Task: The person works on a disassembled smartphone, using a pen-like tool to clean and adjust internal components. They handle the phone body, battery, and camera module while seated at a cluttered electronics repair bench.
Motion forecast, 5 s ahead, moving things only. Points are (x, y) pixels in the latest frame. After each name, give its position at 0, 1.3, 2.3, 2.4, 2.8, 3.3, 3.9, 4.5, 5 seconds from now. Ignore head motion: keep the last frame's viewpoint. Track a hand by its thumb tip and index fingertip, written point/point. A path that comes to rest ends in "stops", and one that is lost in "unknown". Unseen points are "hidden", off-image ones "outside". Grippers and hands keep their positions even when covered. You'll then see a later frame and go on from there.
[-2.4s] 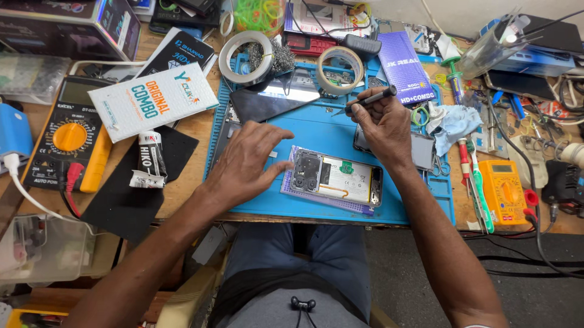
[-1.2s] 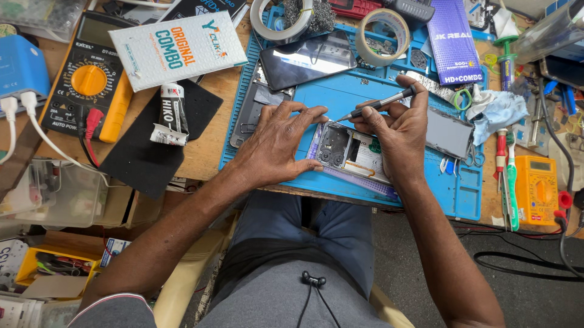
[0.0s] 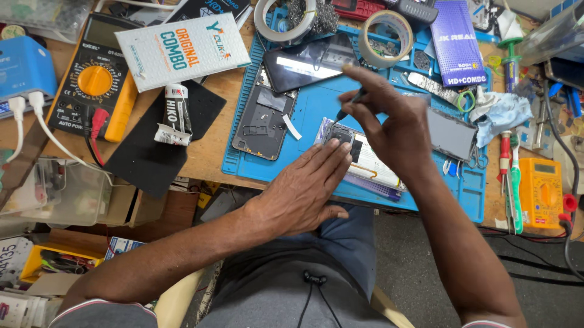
black and silver precision screwdriver: (351, 102) (350, 98) (416, 66) (417, 65) (417, 69) (423, 75) (413, 105) (411, 104) (395, 107)
left hand: (347, 217)/(344, 155) (348, 212)/(348, 152) (340, 198)/(340, 155) (340, 198)/(340, 156) (339, 200)/(338, 158) (336, 195)/(336, 156) (351, 128)/(352, 114) (337, 105)/(344, 111) (330, 103)/(336, 101)
right hand: (340, 104)/(350, 64) (331, 110)/(344, 62) (401, 67)/(439, 31) (402, 68)/(439, 33) (402, 71)/(442, 36) (410, 78)/(453, 47) (403, 99)/(454, 67) (400, 100)/(449, 69) (383, 106)/(423, 75)

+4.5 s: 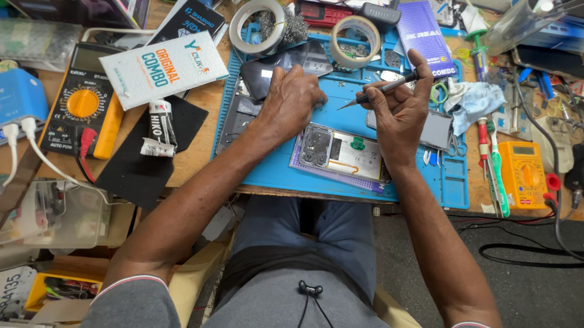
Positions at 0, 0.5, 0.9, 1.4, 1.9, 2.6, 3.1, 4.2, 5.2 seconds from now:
black and silver precision screwdriver: (381, 90) (366, 94) (377, 99) (365, 114) (368, 115) hidden hidden (412, 79) (361, 124)
opened smartphone with exposed white battery: (343, 153) (343, 153) (343, 153) (344, 148) (346, 147) (333, 166) (325, 154) (345, 154) (336, 145)
left hand: (316, 99)/(323, 104) (309, 97)/(315, 95) (306, 118)/(310, 113) (311, 166)/(317, 142) (314, 167)/(319, 144) (315, 170)/(328, 147) (324, 164)/(335, 144) (311, 164)/(315, 142) (298, 156)/(303, 144)
right hand: (370, 88)/(409, 56) (356, 95)/(386, 63) (362, 99)/(398, 67) (352, 108)/(384, 79) (356, 110)/(386, 82) (339, 147)/(335, 114) (329, 136)/(351, 106) (383, 85)/(422, 49) (350, 119)/(380, 87)

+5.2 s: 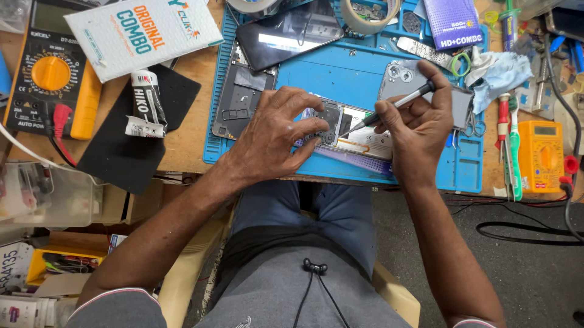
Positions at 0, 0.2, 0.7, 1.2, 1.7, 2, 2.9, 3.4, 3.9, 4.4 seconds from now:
black and silver precision screwdriver: (391, 108) (385, 111) (382, 113) (382, 114) (382, 114) (374, 123) (355, 123) (352, 123) (353, 123) (370, 117)
left hand: (316, 142)/(323, 129) (318, 146)/(322, 134) (317, 145)/(320, 134) (317, 146)/(320, 134) (317, 146)/(321, 131) (319, 155)/(324, 100) (317, 147)/(322, 97) stops
right hand: (379, 102)/(420, 65) (371, 107)/(409, 69) (368, 108)/(405, 72) (368, 109)/(404, 73) (369, 110)/(405, 75) (353, 123)/(390, 87) (340, 132)/(351, 94) (340, 132)/(350, 93) (335, 134)/(346, 92) (356, 122)/(378, 80)

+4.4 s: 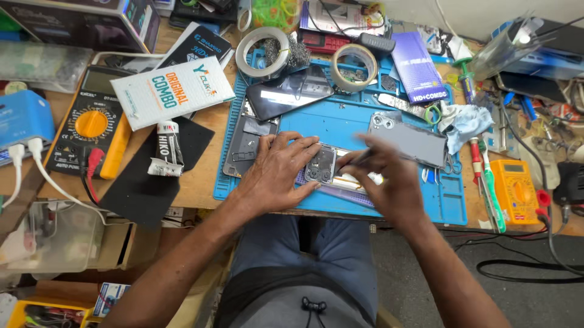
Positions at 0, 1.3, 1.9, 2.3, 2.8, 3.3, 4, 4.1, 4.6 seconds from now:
black and silver precision screwdriver: (360, 158) (357, 142) (355, 142) (327, 157) (326, 151) (317, 151) (327, 145) (336, 144) (370, 107)
opened smartphone with exposed white battery: (347, 169) (344, 159) (344, 159) (341, 160) (341, 159) (339, 162) (341, 154) (345, 159) (352, 171)
left hand: (317, 184)/(317, 141) (294, 164)/(306, 153) (298, 171)/(307, 153) (311, 182)/(311, 135) (311, 178)/(313, 141) (311, 178)/(312, 139) (311, 177)/(314, 139) (312, 178)/(314, 139) (305, 170)/(308, 132)
right hand: (348, 162)/(365, 127) (347, 140)/(375, 110) (345, 141)/(371, 110) (322, 164)/(331, 133) (318, 159)/(321, 129) (316, 159)/(317, 129) (318, 157)/(326, 124) (329, 151)/(343, 117) (367, 108)/(391, 76)

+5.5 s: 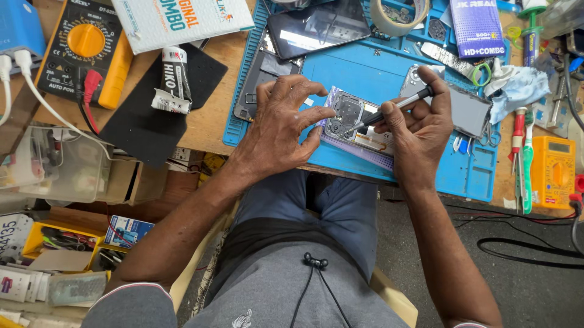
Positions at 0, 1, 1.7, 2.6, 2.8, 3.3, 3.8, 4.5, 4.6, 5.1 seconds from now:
black and silver precision screwdriver: (388, 110) (386, 111) (350, 119) (357, 105) (356, 103) (355, 111) (350, 117) (356, 113) (359, 108) (396, 121)
left hand: (319, 131)/(331, 115) (319, 137)/(333, 119) (328, 143)/(337, 91) (324, 143)/(326, 137) (325, 139)/(326, 133) (322, 144)/(330, 119) (331, 141)/(336, 85) (331, 138)/(333, 82) (332, 137)/(335, 83) (331, 139)/(338, 86)
right hand: (384, 102)/(420, 69) (381, 105)/(417, 72) (347, 128)/(355, 96) (341, 115)/(356, 72) (342, 113)/(359, 64) (345, 124)/(352, 82) (341, 126)/(351, 88) (341, 126)/(355, 84) (348, 119)/(368, 80) (378, 123)/(426, 96)

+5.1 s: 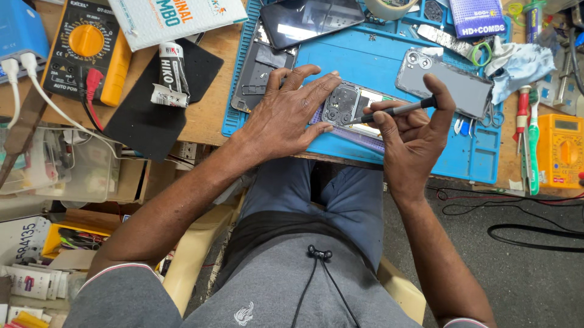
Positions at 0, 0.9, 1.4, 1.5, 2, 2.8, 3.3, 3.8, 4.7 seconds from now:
black and silver precision screwdriver: (394, 111) (419, 117) (442, 125) (456, 125) (464, 124) (443, 39) (439, 17) (421, 52) (407, 55)
opened smartphone with exposed white battery: (367, 112) (369, 113) (366, 114) (368, 115) (362, 111) (376, 125) (379, 130) (372, 129) (372, 129)
left hand: (329, 131)/(336, 77) (333, 125)/(338, 118) (325, 128)/(326, 125) (322, 126)/(323, 123) (310, 106)/(305, 108) (335, 141)/(347, 63) (340, 149)/(347, 77) (329, 101)/(336, 72) (331, 56)/(338, 62)
right hand: (376, 114)/(424, 85) (409, 116)/(468, 102) (437, 122)/(496, 112) (450, 122)/(509, 115) (460, 119)/(519, 114) (430, 38)/outside (420, 23)/outside (411, 49)/(469, 12) (392, 56)/(440, 15)

